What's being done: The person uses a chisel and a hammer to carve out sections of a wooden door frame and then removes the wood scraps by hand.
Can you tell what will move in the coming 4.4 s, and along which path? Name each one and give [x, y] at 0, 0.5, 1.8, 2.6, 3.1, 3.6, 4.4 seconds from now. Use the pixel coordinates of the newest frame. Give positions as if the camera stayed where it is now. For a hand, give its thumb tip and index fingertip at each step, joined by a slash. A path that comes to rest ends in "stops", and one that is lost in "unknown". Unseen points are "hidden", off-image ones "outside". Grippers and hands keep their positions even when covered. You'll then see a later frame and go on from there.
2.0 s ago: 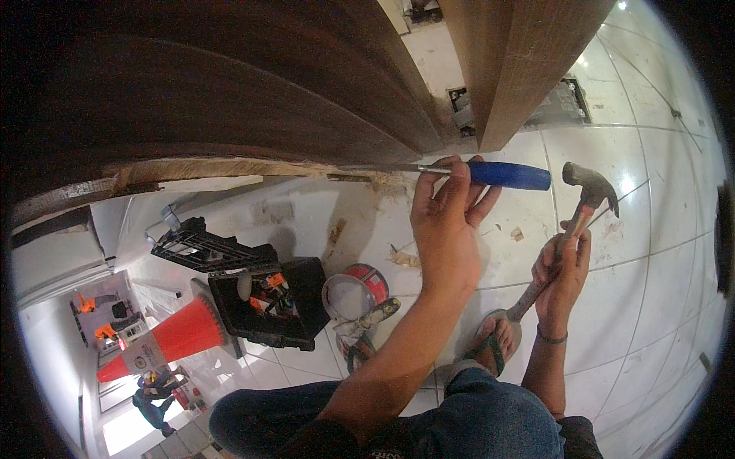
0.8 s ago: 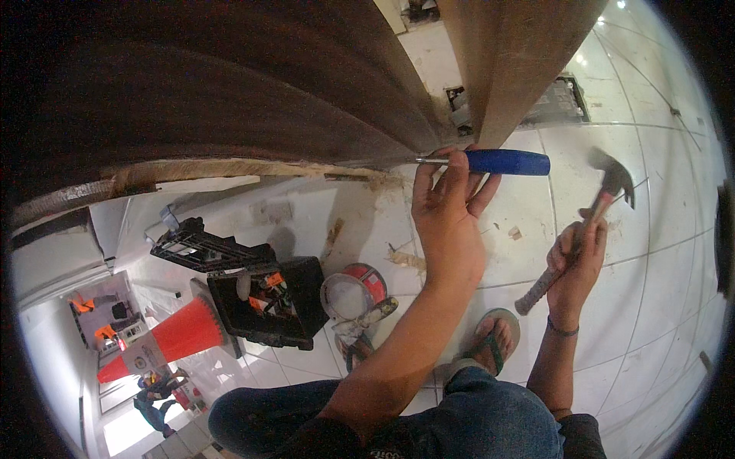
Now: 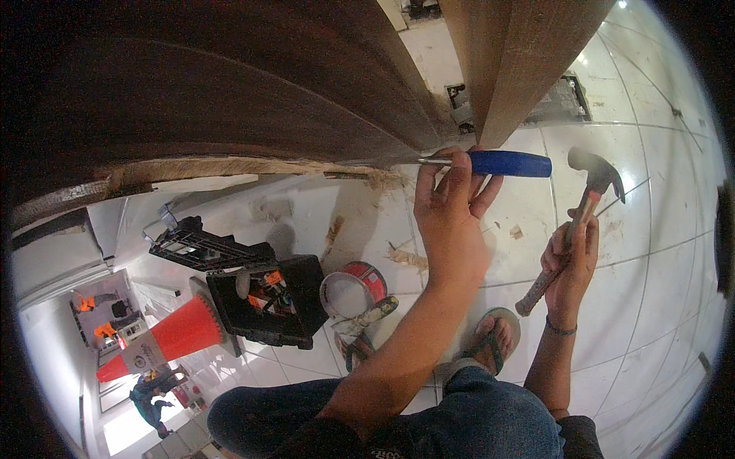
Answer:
blue-handled chisel: [458, 162] [471, 157] [427, 176] [458, 176] [436, 184] [455, 207] [445, 189]
claw hammer: [577, 232] [591, 228] [565, 227] [571, 234] [564, 239] [540, 225] [526, 241]
left hand: [460, 157]/[459, 153] [475, 155]/[469, 152] [425, 173]/[421, 168] [469, 172]/[459, 161] [435, 181]/[435, 178] [466, 207]/[462, 199] [459, 189]/[459, 181]
right hand: [581, 225]/[573, 215] [599, 217]/[590, 206] [570, 216]/[559, 210] [578, 226]/[569, 215] [561, 233]/[552, 226] [522, 213]/[535, 211] [539, 226]/[527, 228]

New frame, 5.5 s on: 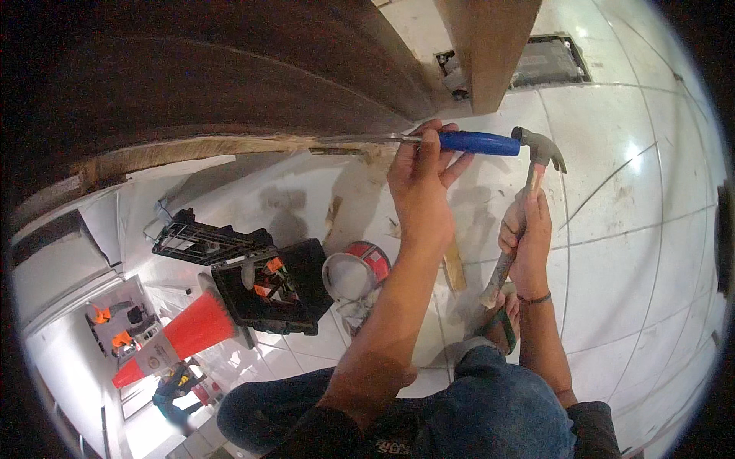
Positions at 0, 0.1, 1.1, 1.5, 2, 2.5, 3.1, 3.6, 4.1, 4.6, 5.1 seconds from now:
blue-handled chisel: [423, 139] [423, 138] [415, 120] [407, 122] [404, 146] [382, 171] [378, 150] [383, 135] [361, 159] [351, 162] [362, 191]
claw hammer: [524, 213] [526, 213] [523, 191] [521, 186] [514, 204] [516, 188] [463, 174] [479, 157] [492, 227] [472, 247] [489, 230]
left hand: [431, 132]/[440, 128] [432, 131]/[441, 125] [425, 111]/[431, 110] [412, 112]/[418, 110] [401, 138]/[407, 129] [345, 182]/[356, 174] [259, 178]/[267, 167] [385, 134]/[388, 119] [380, 159]/[383, 152] [370, 155]/[376, 150] [373, 188]/[384, 181]
right hand: [543, 192]/[530, 199] [535, 191]/[524, 202] [538, 163]/[525, 178] [529, 161]/[516, 175] [519, 178]/[506, 190] [481, 173]/[488, 168] [453, 136]/[461, 135] [469, 114]/[473, 114] [503, 200]/[480, 210] [481, 218]/[464, 236] [486, 208]/[475, 217]

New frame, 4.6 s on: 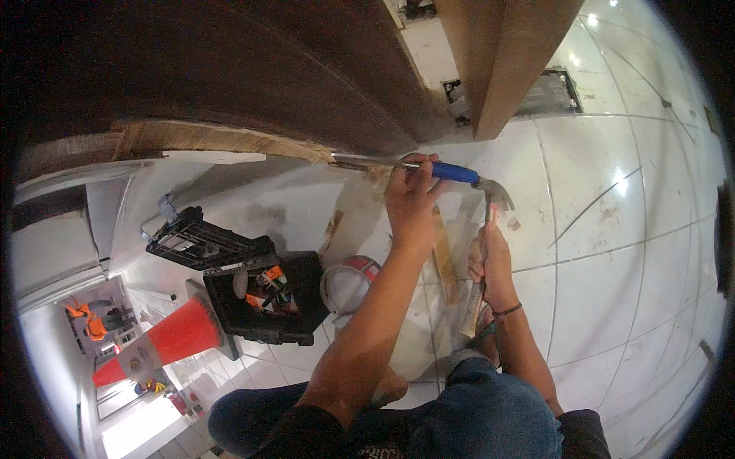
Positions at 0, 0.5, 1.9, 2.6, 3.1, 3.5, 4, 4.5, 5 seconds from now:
blue-handled chisel: [411, 165] [425, 189] [410, 188] [370, 208] [363, 171] [362, 144] [370, 173] [363, 145] [338, 153]
claw hammer: [485, 255] [501, 239] [483, 214] [485, 262] [497, 242] stops
broad strip of scrap wood: hidden hidden hidden hidden [311, 150] [311, 150] [311, 150] [302, 142] [265, 141]
left hand: [430, 161]/[431, 159] [437, 186]/[440, 183] [336, 185]/[339, 176] [335, 193]/[343, 180] [302, 174]/[315, 170] [278, 156]/[289, 153] [294, 159]/[298, 155] [295, 144]/[301, 145] [266, 176]/[268, 172]
right hand: [505, 222]/[490, 237] [512, 212]/[502, 220] [460, 205]/[472, 195] [460, 235]/[473, 236] [378, 179]/[384, 171] [370, 148]/[382, 141] [375, 185]/[391, 182] [370, 153]/[383, 146] [346, 163]/[369, 157]

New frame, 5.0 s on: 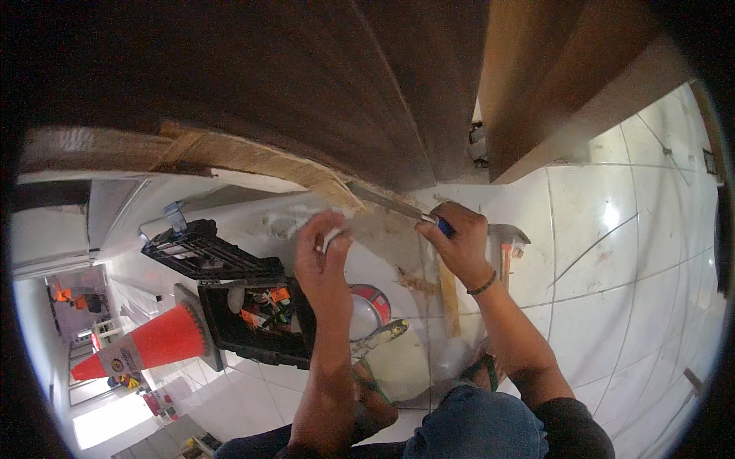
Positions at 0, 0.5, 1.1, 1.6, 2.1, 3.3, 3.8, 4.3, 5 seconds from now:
blue-handled chisel: [408, 211] [403, 294] [461, 308] [494, 250] [471, 231] [507, 248] [523, 243] [519, 241] [517, 237]
claw hammer: [505, 275] [505, 275] [505, 275] [505, 275] [505, 275] [521, 287] [528, 286] [530, 284] [542, 277]
broad strip of scrap wood: [336, 190] [350, 271] [350, 338] [449, 302] [449, 302] hidden hidden hidden hidden
thin wood splinter: hidden hidden [397, 239] [411, 227] hidden hidden hidden hidden hidden
left hand: [338, 233]/[336, 226] [344, 310]/[338, 294] [354, 341]/[357, 317] [385, 234]/[395, 215] [443, 269]/[424, 250] [516, 248]/[502, 235] [531, 241]/[515, 228] [526, 238]/[513, 225] [523, 233]/[509, 225]
right hand: [418, 225]/[436, 219] [416, 320]/[450, 303] [475, 324]/[489, 319] [500, 270]/[508, 272] [489, 251]/[497, 243] [531, 282]/[533, 275] [541, 276]/[539, 273] [544, 272]/[541, 274] [557, 267]/[552, 270]

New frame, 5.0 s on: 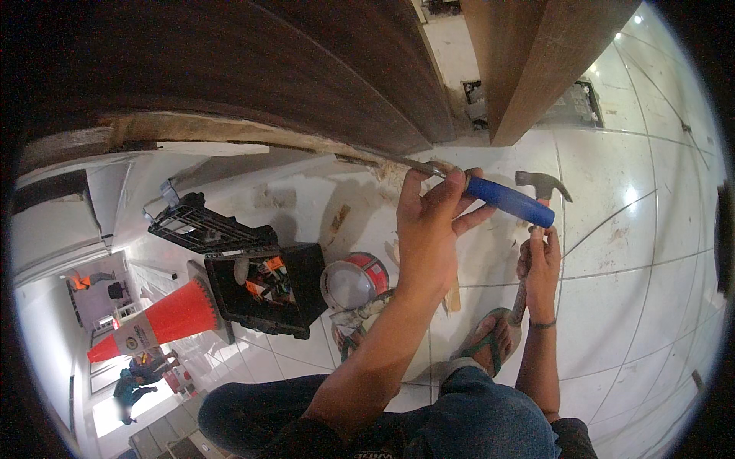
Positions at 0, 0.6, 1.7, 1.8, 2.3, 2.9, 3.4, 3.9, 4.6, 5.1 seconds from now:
blue-handled chisel: [455, 180] [484, 174] [452, 167] [453, 166] [448, 166] [460, 155] [460, 148] [465, 140] [465, 138] [460, 132]
claw hammer: [533, 247] [568, 273] [550, 270] [553, 268] [547, 267] [557, 264] [564, 249] [564, 240] [572, 238] [573, 231]
left hand: [457, 173]/[448, 166] [486, 167]/[476, 165] [455, 158]/[447, 155] [456, 158]/[447, 154] [452, 159]/[444, 154] [463, 150]/[451, 142] [467, 141]/[447, 136] [474, 134]/[452, 132] [473, 133]/[452, 132] [463, 127]/[445, 125]
right hand: [539, 230]/[533, 234] [577, 257]/[575, 252] [565, 253]/[551, 243] [567, 254]/[553, 242] [561, 253]/[548, 243] [574, 251]/[560, 240] [585, 229]/[564, 225] [584, 218]/[563, 217] [597, 211]/[576, 213] [588, 202]/[566, 208]

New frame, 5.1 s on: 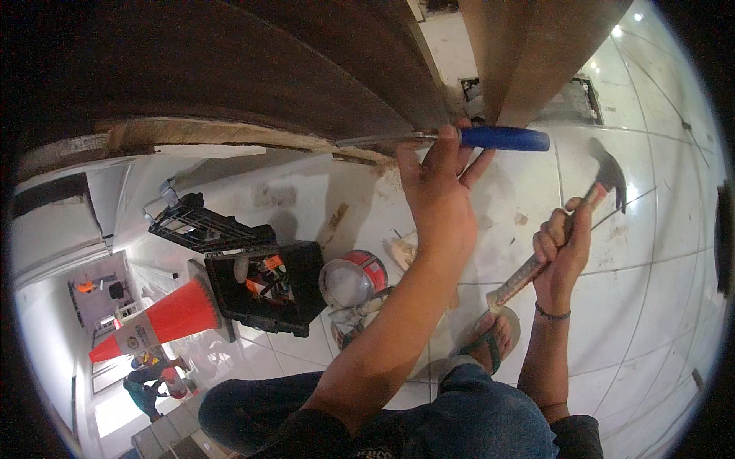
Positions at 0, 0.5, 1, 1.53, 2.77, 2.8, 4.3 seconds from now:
blue-handled chisel: [446, 137] [427, 199] [433, 239] [421, 279] [440, 268] [441, 268] [459, 241]
claw hammer: [564, 233] [547, 254] [515, 286] [498, 317] [509, 312] [511, 312] [516, 279]
small wood chip: hidden hidden hidden [276, 180] [336, 196] [336, 196] [348, 171]
left hand: [448, 132]/[431, 129] [431, 192]/[416, 179] [405, 225]/[401, 211] [289, 181]/[302, 187] [338, 180]/[342, 178] [336, 180]/[341, 177] [343, 161]/[347, 156]
right hand: [578, 204]/[556, 210] [564, 227]/[545, 233] [491, 291]/[519, 264] [479, 319]/[505, 298] [493, 307]/[511, 296] [494, 306]/[512, 295] [505, 274]/[518, 265]

